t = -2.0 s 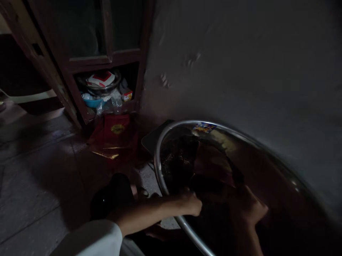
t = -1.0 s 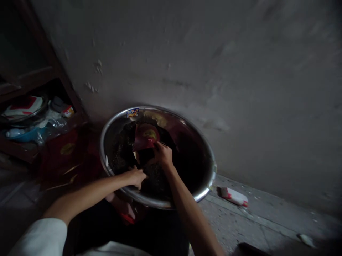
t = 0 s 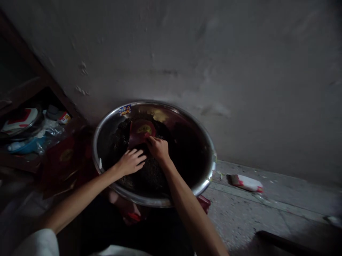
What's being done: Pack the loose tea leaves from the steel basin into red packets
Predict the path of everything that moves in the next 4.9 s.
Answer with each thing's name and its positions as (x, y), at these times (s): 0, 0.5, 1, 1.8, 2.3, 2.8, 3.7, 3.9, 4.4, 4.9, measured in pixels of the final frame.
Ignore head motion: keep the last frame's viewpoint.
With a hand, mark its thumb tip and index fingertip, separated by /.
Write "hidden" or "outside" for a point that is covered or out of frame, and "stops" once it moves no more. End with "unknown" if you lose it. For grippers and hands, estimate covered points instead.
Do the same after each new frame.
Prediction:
red tea packet with gold label: (142, 132) (142, 132) (142, 134) (144, 132) (145, 130) (145, 126) (160, 120) (160, 122) (159, 118) (158, 117)
left hand: (143, 161)/(144, 158) (128, 154)/(125, 142) (127, 184)/(129, 161) (133, 179)/(137, 164) unknown
right hand: (147, 140)/(147, 142) (146, 139)/(146, 141) (146, 139)/(145, 141) (143, 140)/(142, 140) (145, 140)/(146, 138) (147, 130)/(144, 134) (178, 115)/(173, 119) (183, 119)/(191, 115) (170, 121)/(166, 116) (169, 121)/(164, 120)

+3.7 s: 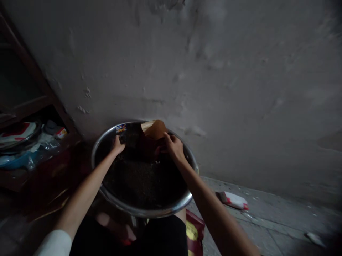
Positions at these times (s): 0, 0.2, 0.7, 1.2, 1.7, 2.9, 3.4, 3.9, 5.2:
left hand: (127, 144)/(121, 138) (132, 169)/(122, 154) (141, 169)/(134, 154) (134, 173)/(135, 163) (134, 161)/(134, 156) (120, 157)/(117, 149) (128, 149)/(129, 146) (132, 158)/(131, 153) (153, 129)/(147, 125)
right hand: (166, 135)/(163, 139) (170, 138)/(177, 136) (161, 139)/(158, 136) (160, 139)/(156, 139) (157, 140)/(155, 138) (156, 140)/(155, 137) (157, 139)/(155, 137) (157, 139)/(155, 137) (154, 140)/(154, 136)

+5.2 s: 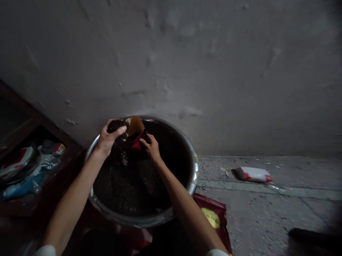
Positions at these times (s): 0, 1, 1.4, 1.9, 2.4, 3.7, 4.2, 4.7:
red tea packet with gold label: (135, 134) (133, 133) (133, 131) (132, 132) (135, 132) (115, 154) (107, 156) (115, 148)
left hand: (126, 132)/(122, 127) (137, 206)/(131, 180) (136, 200)/(137, 177) (128, 165)/(126, 155) (138, 133)/(136, 128) (108, 166)/(106, 160) (89, 153)/(94, 156) (109, 161)/(106, 153)
right hand: (140, 138)/(141, 133) (141, 137)/(142, 133) (141, 137)/(142, 133) (140, 137)/(141, 132) (140, 137)/(142, 130) (128, 145)/(127, 146) (132, 162)/(137, 152) (143, 181)/(139, 171)

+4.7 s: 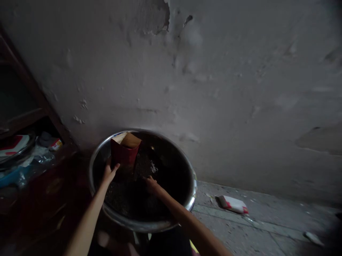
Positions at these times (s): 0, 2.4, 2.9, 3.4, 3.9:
red tea packet with gold label: (125, 152) (127, 193) (129, 198) (125, 198) (126, 191)
left hand: (118, 163)/(114, 155) (98, 185)/(108, 201) (112, 205)/(104, 221) (104, 205)/(93, 219) (103, 205)/(96, 218)
right hand: (144, 190)/(140, 180) (145, 194)/(137, 189) (158, 211)/(151, 207) (142, 201)/(148, 228) (150, 198)/(156, 209)

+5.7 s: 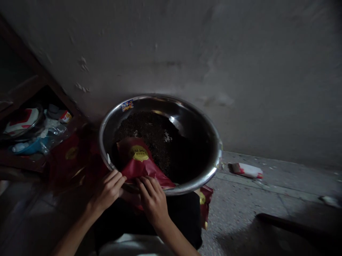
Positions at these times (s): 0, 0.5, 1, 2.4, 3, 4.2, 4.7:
red tea packet with gold label: (139, 162) (138, 160) (137, 158) (134, 155) (132, 154) stops
left hand: (119, 181)/(128, 180) (125, 179)/(132, 178) (128, 177)/(133, 176) (130, 176)/(137, 174) (128, 175)/(137, 173) (128, 171)/(136, 168) (127, 169)/(134, 167)
right hand: (139, 188)/(134, 179) (140, 186)/(134, 178) (141, 180)/(136, 174) (141, 179)/(137, 177) (145, 178)/(140, 175) (137, 175)/(135, 174) (143, 173)/(141, 173)

